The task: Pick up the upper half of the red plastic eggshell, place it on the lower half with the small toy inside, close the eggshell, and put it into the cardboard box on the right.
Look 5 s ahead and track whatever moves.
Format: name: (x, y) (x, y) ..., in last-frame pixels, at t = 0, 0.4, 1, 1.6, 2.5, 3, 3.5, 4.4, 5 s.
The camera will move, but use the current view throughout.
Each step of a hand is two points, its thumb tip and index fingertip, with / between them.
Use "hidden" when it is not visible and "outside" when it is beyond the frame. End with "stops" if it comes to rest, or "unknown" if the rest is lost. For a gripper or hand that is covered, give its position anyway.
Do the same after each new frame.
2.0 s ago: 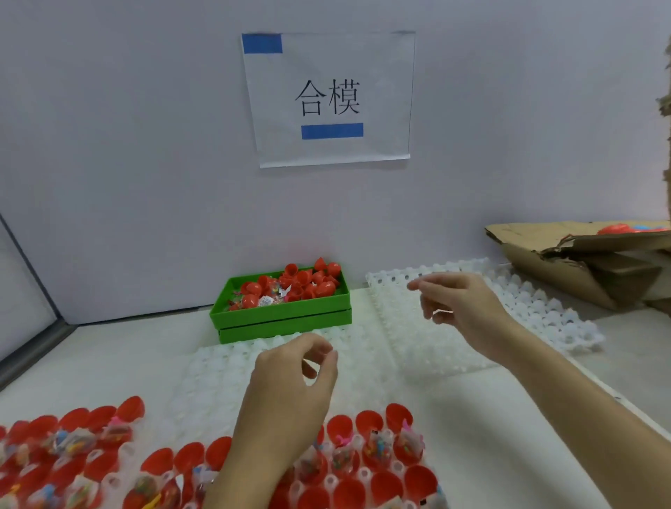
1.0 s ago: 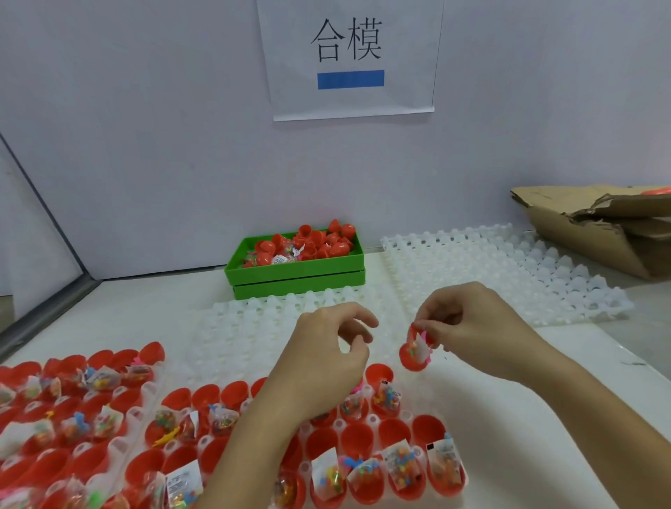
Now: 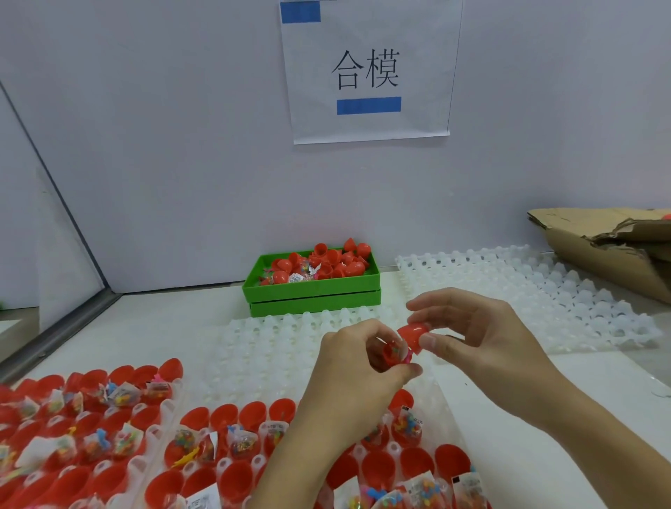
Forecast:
red plastic eggshell with toy: (405, 344) (412, 327) (411, 326) (409, 326) (407, 319) stops
left hand: (426, 361)/(411, 349) (427, 338)/(408, 328) (412, 329)/(413, 332) (403, 331)/(419, 324) (409, 325)/(400, 308) (401, 316)/(407, 309) (395, 322)/(406, 321) (397, 312)/(405, 308) (404, 328)/(414, 310)
right hand: (414, 338)/(407, 311) (424, 323)/(420, 297) (421, 332)/(415, 308) (422, 333)/(415, 317) (419, 327)/(415, 310) (413, 331)/(410, 310) (410, 331)/(409, 312) (417, 324)/(408, 303) (412, 326)/(409, 306)

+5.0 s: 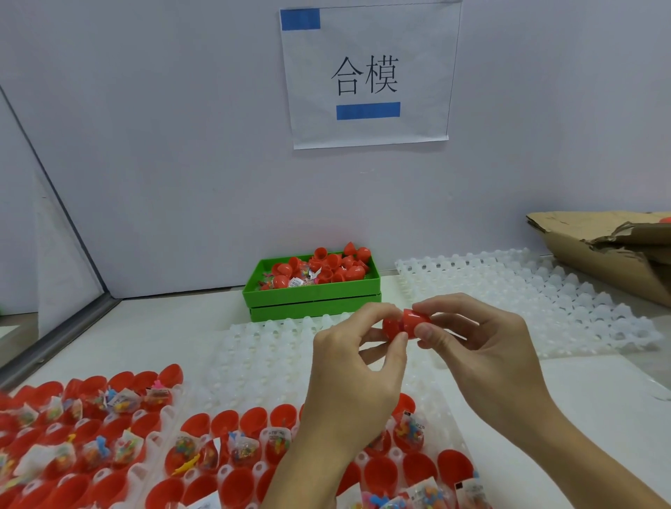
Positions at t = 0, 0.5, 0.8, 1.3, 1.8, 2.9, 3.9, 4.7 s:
red plastic eggshell with toy: (405, 324) (404, 325) (404, 326) (403, 332) (404, 335) (403, 332) (357, 285) (344, 314)
left hand: (405, 332)/(416, 315) (409, 334)/(405, 310) (409, 334)/(407, 312) (410, 345)/(404, 313) (408, 349)/(401, 317) (403, 341)/(403, 312) (358, 299)/(349, 267) (339, 323)/(340, 290)
right hand: (414, 331)/(411, 311) (416, 328)/(407, 308) (416, 328)/(409, 307) (411, 332)/(407, 313) (409, 337)/(409, 316) (404, 338)/(401, 315) (362, 288)/(359, 265) (352, 317)/(346, 295)

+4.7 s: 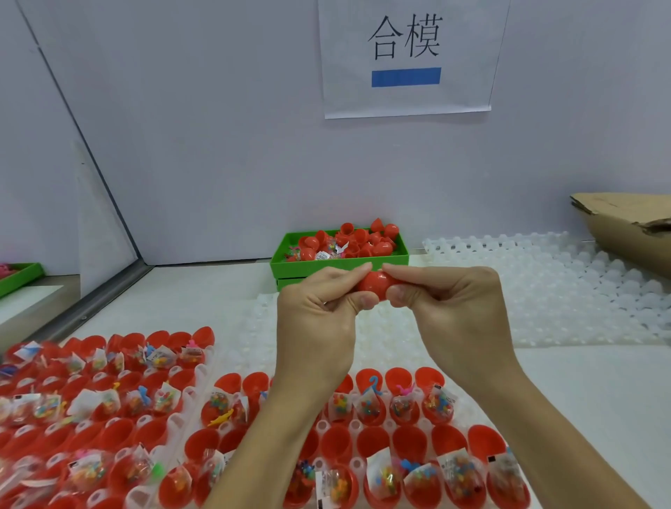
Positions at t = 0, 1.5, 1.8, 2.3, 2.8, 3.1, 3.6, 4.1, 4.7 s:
red plastic eggshell with toy: (377, 284) (375, 282) (382, 291) (381, 278) (382, 282) (382, 280) (389, 283) (394, 286) (372, 278)
left hand: (371, 294)/(374, 259) (381, 293)/(373, 262) (391, 304)/(385, 258) (382, 285)/(387, 256) (386, 288)/(392, 259) (384, 288)/(388, 254) (376, 284)/(384, 259) (379, 286)/(390, 273) (384, 284)/(374, 259)
right hand: (385, 288)/(383, 263) (385, 286)/(375, 258) (367, 297)/(359, 276) (384, 281)/(368, 264) (382, 282)/(365, 267) (379, 285)/(367, 259) (369, 305)/(369, 252) (382, 297)/(376, 285) (385, 283)/(385, 248)

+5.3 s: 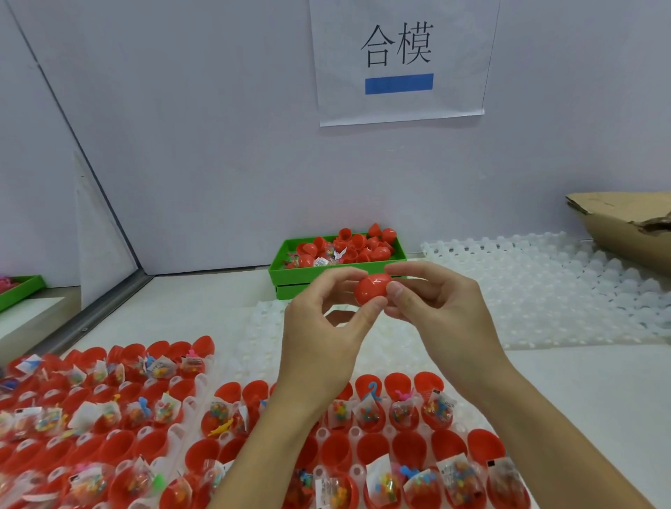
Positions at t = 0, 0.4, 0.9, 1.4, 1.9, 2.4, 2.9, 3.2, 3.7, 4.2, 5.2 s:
red plastic eggshell with toy: (374, 290) (389, 276) (371, 277) (466, 216) (617, 200) hidden hidden hidden hidden hidden hidden
red plastic eggshell with toy: (434, 401) (434, 401) (434, 401) (434, 401) (434, 401) (434, 401) (434, 401) (435, 398) (419, 325) (403, 316) (399, 301)
left hand: (388, 295)/(375, 271) (400, 288)/(395, 260) (379, 292)/(370, 262) (382, 297)/(382, 260) (386, 305)/(404, 277) (374, 303)/(398, 292) (366, 314)/(384, 311) (368, 316)/(385, 314) (424, 337)/(407, 299) (405, 330)/(396, 314) (399, 310)/(401, 297)
right hand: (388, 283)/(383, 267) (389, 276)/(382, 253) (364, 287)/(364, 259) (473, 216)/(459, 223) (601, 202)/(596, 207) (518, 226)/(511, 216) (412, 352)/(405, 359) (415, 373)/(415, 378) (428, 309)/(432, 323) (416, 300)/(419, 302) (405, 296)/(397, 285)

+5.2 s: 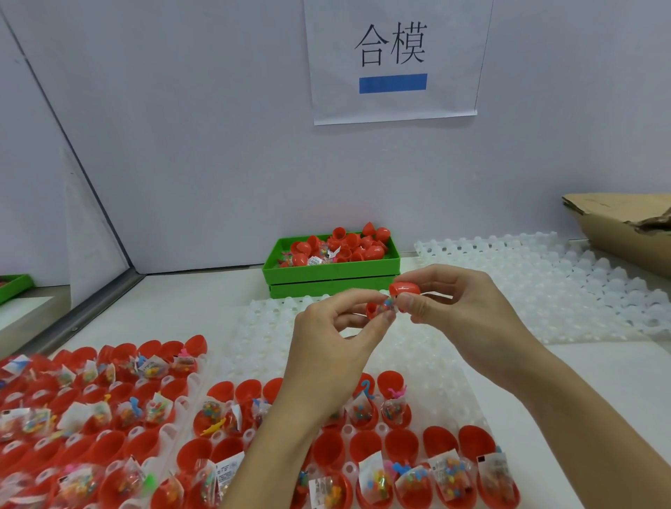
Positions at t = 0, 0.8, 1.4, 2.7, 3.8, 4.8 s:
left hand: (392, 308)/(394, 296) (385, 301)/(393, 290) (365, 289)/(380, 294) (390, 305)/(383, 301) (383, 309)/(390, 288) (380, 304)/(378, 276)
right hand: (398, 294)/(390, 284) (400, 291)/(389, 282) (403, 284)/(391, 280) (398, 280)/(389, 282) (396, 289)/(389, 280) (386, 297)/(382, 275)

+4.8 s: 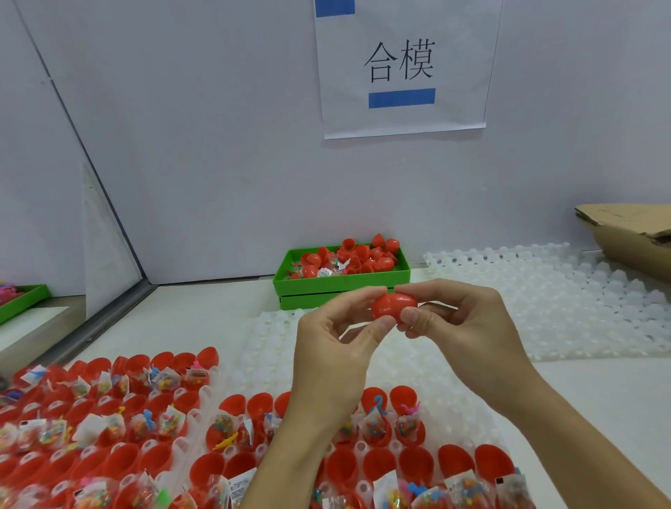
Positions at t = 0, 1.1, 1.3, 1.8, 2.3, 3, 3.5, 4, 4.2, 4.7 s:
red plastic eggshell with toy: (394, 307) (388, 314) (388, 317) (388, 318) (385, 318) (384, 320) (384, 321) (385, 323) (383, 319) (384, 324)
left hand: (393, 318)/(391, 290) (395, 329)/(385, 290) (394, 334)/(386, 293) (396, 330)/(390, 292) (386, 329)/(381, 294) (378, 329)/(381, 295) (372, 327)/(378, 296) (369, 323)/(380, 299) (385, 327)/(387, 299) (380, 331)/(388, 307)
right hand: (398, 311)/(395, 289) (401, 312)/(390, 295) (401, 313)/(390, 298) (399, 316)/(388, 296) (391, 317)/(386, 296) (388, 316)/(386, 299) (388, 321)/(385, 302) (386, 318)/(380, 303) (392, 315)/(380, 299) (388, 320)/(382, 307)

